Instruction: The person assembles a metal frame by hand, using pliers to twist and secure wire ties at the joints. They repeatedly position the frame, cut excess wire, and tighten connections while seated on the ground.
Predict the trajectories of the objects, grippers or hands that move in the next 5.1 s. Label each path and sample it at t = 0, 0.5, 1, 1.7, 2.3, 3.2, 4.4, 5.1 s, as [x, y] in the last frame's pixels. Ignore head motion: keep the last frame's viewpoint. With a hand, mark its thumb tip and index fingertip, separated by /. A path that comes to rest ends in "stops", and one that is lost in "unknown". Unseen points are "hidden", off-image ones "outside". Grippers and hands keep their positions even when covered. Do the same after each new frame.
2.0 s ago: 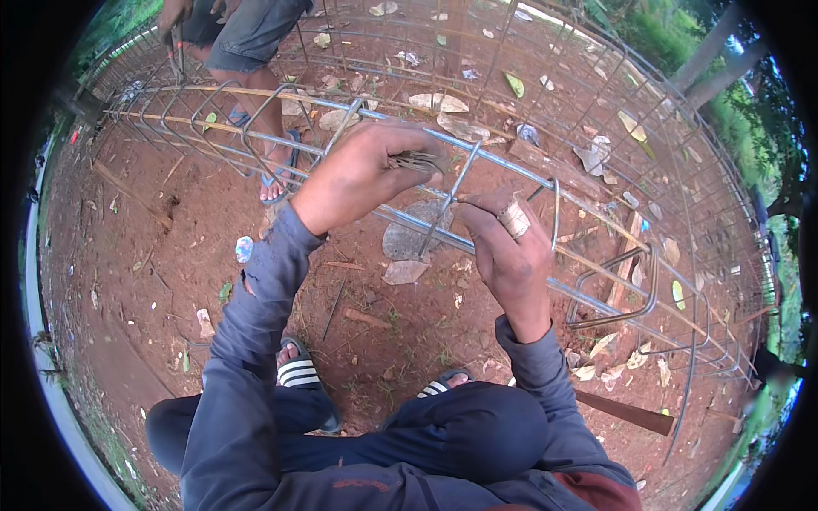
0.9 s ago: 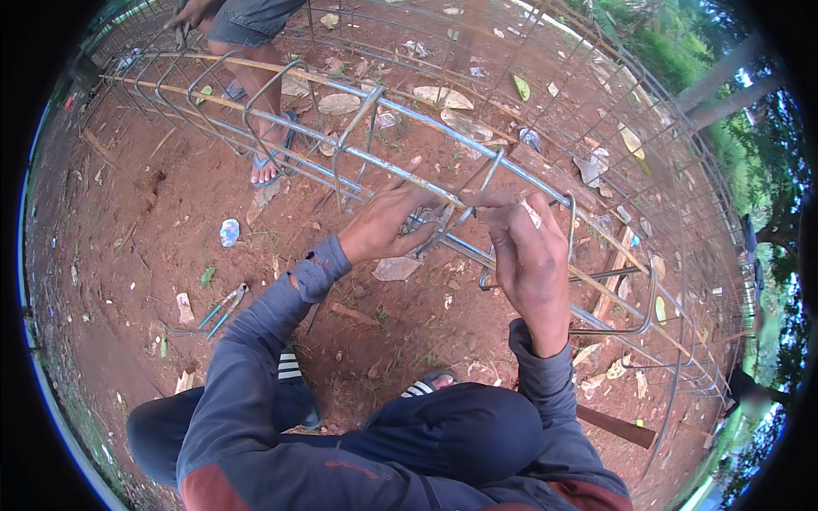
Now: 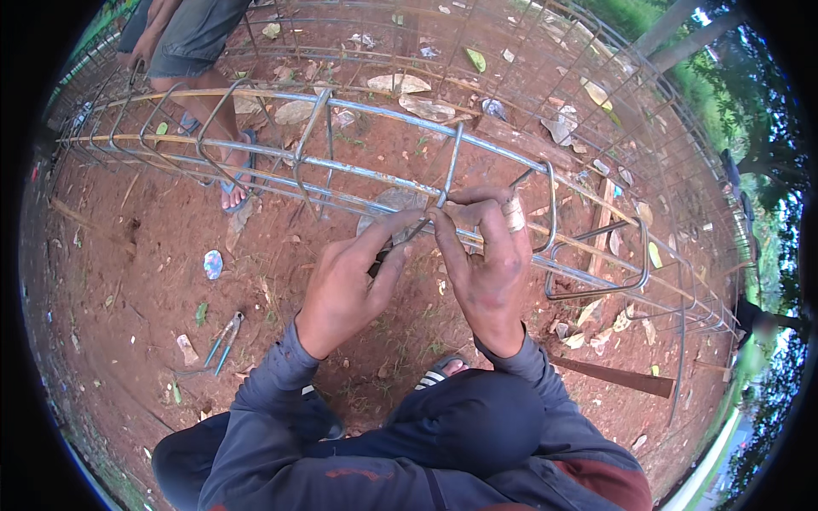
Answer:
green-handled pliers: [226, 339] [226, 339] [226, 339] [209, 356] [201, 364] [447, 309] [388, 294] [343, 246]
left hand: [401, 249]/[415, 213] [443, 222]/[452, 201] [491, 152]/[494, 141] [227, 357]/[216, 337] [201, 341]/[202, 340] [411, 388]/[457, 311] [381, 343]/[349, 292] [282, 295]/[261, 278]
right hand: [438, 220]/[461, 216] [456, 237]/[450, 222] [474, 221]/[460, 196] [488, 206]/[504, 206] [433, 261]/[432, 268] [403, 276]/[401, 248] [383, 237]/[373, 231] [342, 316]/[325, 297]

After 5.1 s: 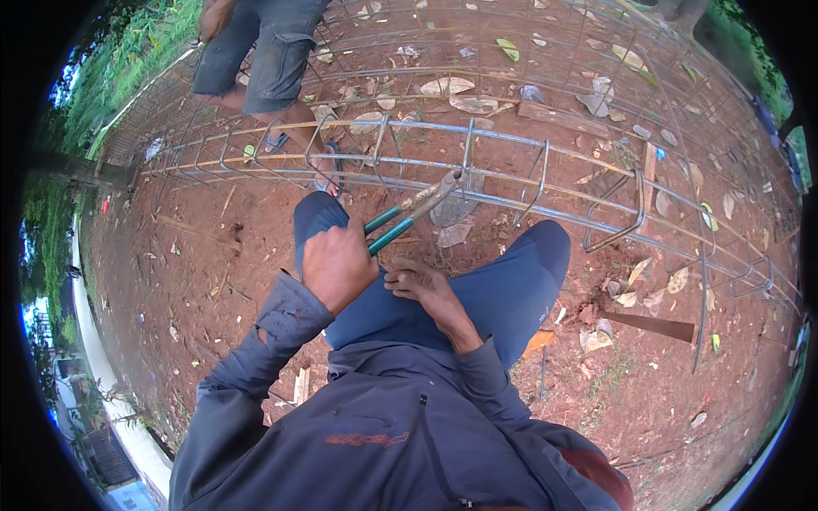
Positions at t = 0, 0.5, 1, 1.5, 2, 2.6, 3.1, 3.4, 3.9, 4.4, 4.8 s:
green-handled pliers: [403, 216] [430, 270] [408, 239] [422, 247] [450, 260] [430, 244] stops
coil of thin tie wire: hidden hidden [421, 270] [462, 274] hidden hidden hidden [480, 249] [475, 254] [496, 253] [464, 248]
left hand: [367, 250]/[353, 240] [417, 294]/[432, 311] [384, 282]/[376, 284] [405, 284]/[405, 291] [421, 261]/[412, 259] [449, 245]/[448, 241] [471, 275]/[480, 270] [463, 265]/[482, 239] [469, 252]/[479, 252] [485, 269]/[491, 244] [460, 250]/[468, 252]
right hand: [408, 265]/[398, 255] [447, 213]/[445, 228] [448, 254]/[428, 251] [471, 217]/[459, 215] [538, 230]/[525, 227] [507, 231]/[502, 231] [500, 231]/[497, 228] [534, 236]/[529, 228] [530, 256]/[523, 247] [533, 243]/[529, 236] [515, 225]/[555, 174]

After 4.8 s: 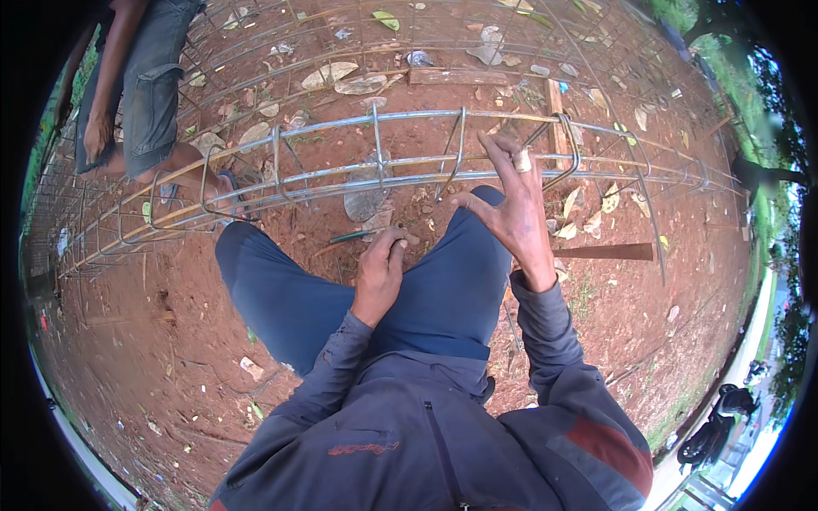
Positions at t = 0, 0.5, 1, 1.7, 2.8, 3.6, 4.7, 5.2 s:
coil of thin tie wire: [406, 238] [436, 209] [462, 184] [474, 176] [456, 127] [476, 170] hidden [466, 168]
rectangular steel stirrup: [459, 146] [469, 136] [474, 133] [479, 131] [479, 118] [476, 134] hidden hidden
left hand: [404, 241]/[411, 241] [432, 244]/[440, 242] [471, 194]/[480, 192] [471, 196]/[471, 180] [440, 130]/[442, 124] [457, 191]/[459, 159] [534, 117]/[520, 115] [587, 104]/[581, 97]
right hand: [458, 200]/[488, 137] [467, 174]/[465, 98] [470, 166]/[491, 95] [476, 167]/[494, 160] [470, 161]/[477, 150] [489, 165]/[491, 156] [499, 170]/[488, 155] [504, 157]/[491, 148]

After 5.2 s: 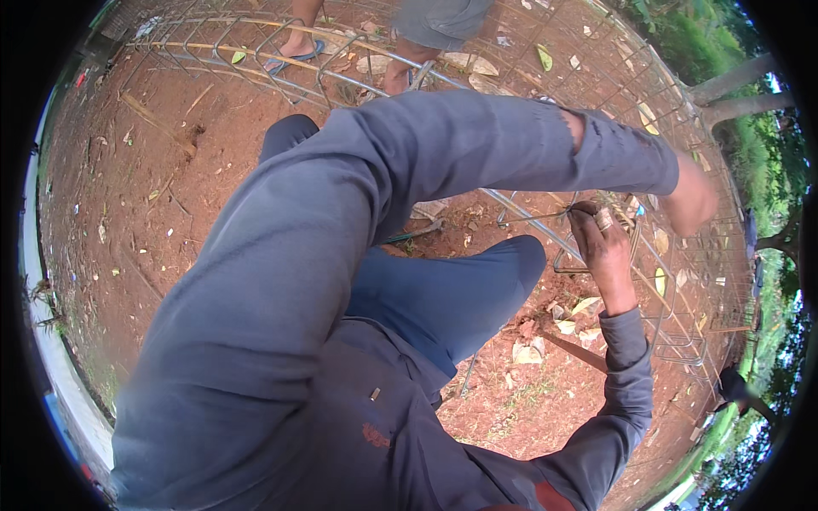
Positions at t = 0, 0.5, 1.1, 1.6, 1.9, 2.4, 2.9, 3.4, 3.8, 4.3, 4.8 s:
green-handled pliers: [412, 234] [412, 234] [412, 234] [442, 220] [423, 240] [501, 228] [572, 293] [577, 298] [577, 292] [580, 291] [558, 289]
left hand: [672, 232]/[670, 225] [436, 244]/[439, 224] [441, 240]/[451, 223] [429, 227]/[438, 213] [418, 238]/[430, 234] [475, 273]/[498, 253] [532, 313]/[573, 297] [538, 318]/[581, 301] [559, 305]/[584, 295] [568, 268]/[578, 282] [556, 297]/[555, 299]
right hand: [584, 228]/[582, 213] [598, 220]/[603, 217] [602, 222]/[606, 223] [588, 220]/[594, 234] [590, 222]/[587, 239] [556, 241]/[550, 248] [558, 325]/[581, 311] [554, 340]/[581, 323] [560, 333]/[580, 310] [571, 295]/[564, 268] [538, 249]/[551, 261]

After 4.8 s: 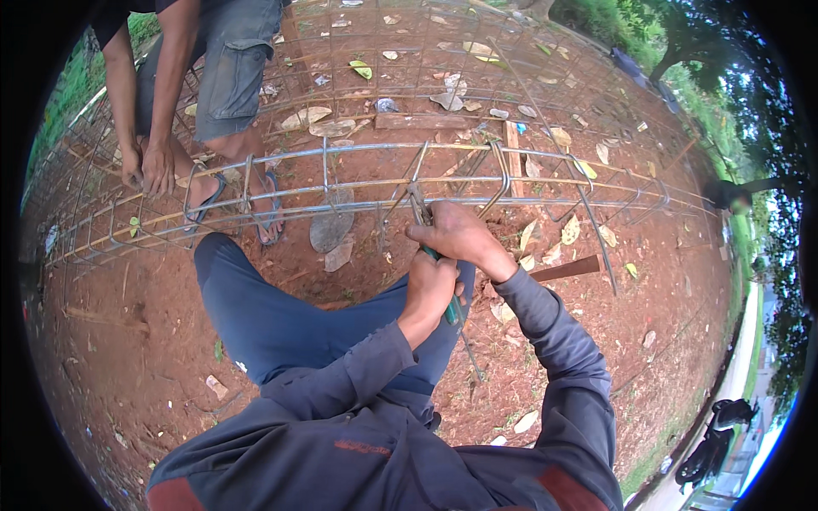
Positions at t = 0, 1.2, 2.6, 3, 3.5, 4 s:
green-handled pliers: [432, 249] [427, 249] [412, 245] [428, 223] [475, 222] [470, 245]
left hand: [452, 254]/[455, 256] [449, 293]/[447, 290] [429, 309]/[440, 305] [477, 266]/[498, 273] [562, 278]/[553, 280] [455, 301]/[511, 305]
right hand: [406, 231]/[432, 230] [404, 244]/[431, 244] [449, 266]/[415, 273] [468, 227]/[485, 232] [473, 261]/[491, 227] [470, 236]/[453, 252]

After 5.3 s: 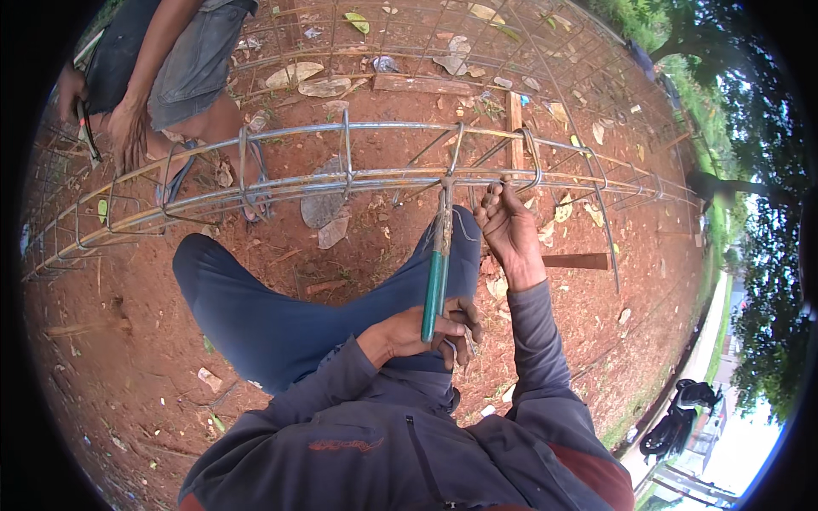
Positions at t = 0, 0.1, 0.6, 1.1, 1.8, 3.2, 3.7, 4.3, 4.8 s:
green-handled pliers: [438, 255] [433, 255] [388, 284] [385, 257] [458, 255] [436, 255] [362, 275] [305, 265] [303, 274]
coil of thin tie wire: [468, 227] [458, 225] hidden hidden hidden [447, 237] hidden hidden hidden
left hand: [462, 328]/[467, 321] [451, 326]/[451, 321] [340, 297]/[349, 301] [379, 327]/[384, 320] [448, 328]/[489, 281] [448, 279]/[422, 308] [342, 322]/[359, 291] [322, 281]/[335, 263] [268, 296]/[279, 291]
right hand: [507, 185]/[499, 176] [510, 185]/[502, 174] [515, 225]/[495, 208] [488, 243]/[481, 229] [472, 272]/[456, 251] [459, 266]/[447, 247] [597, 252]/[592, 235] [415, 289]/[402, 289] [329, 291]/[335, 253]

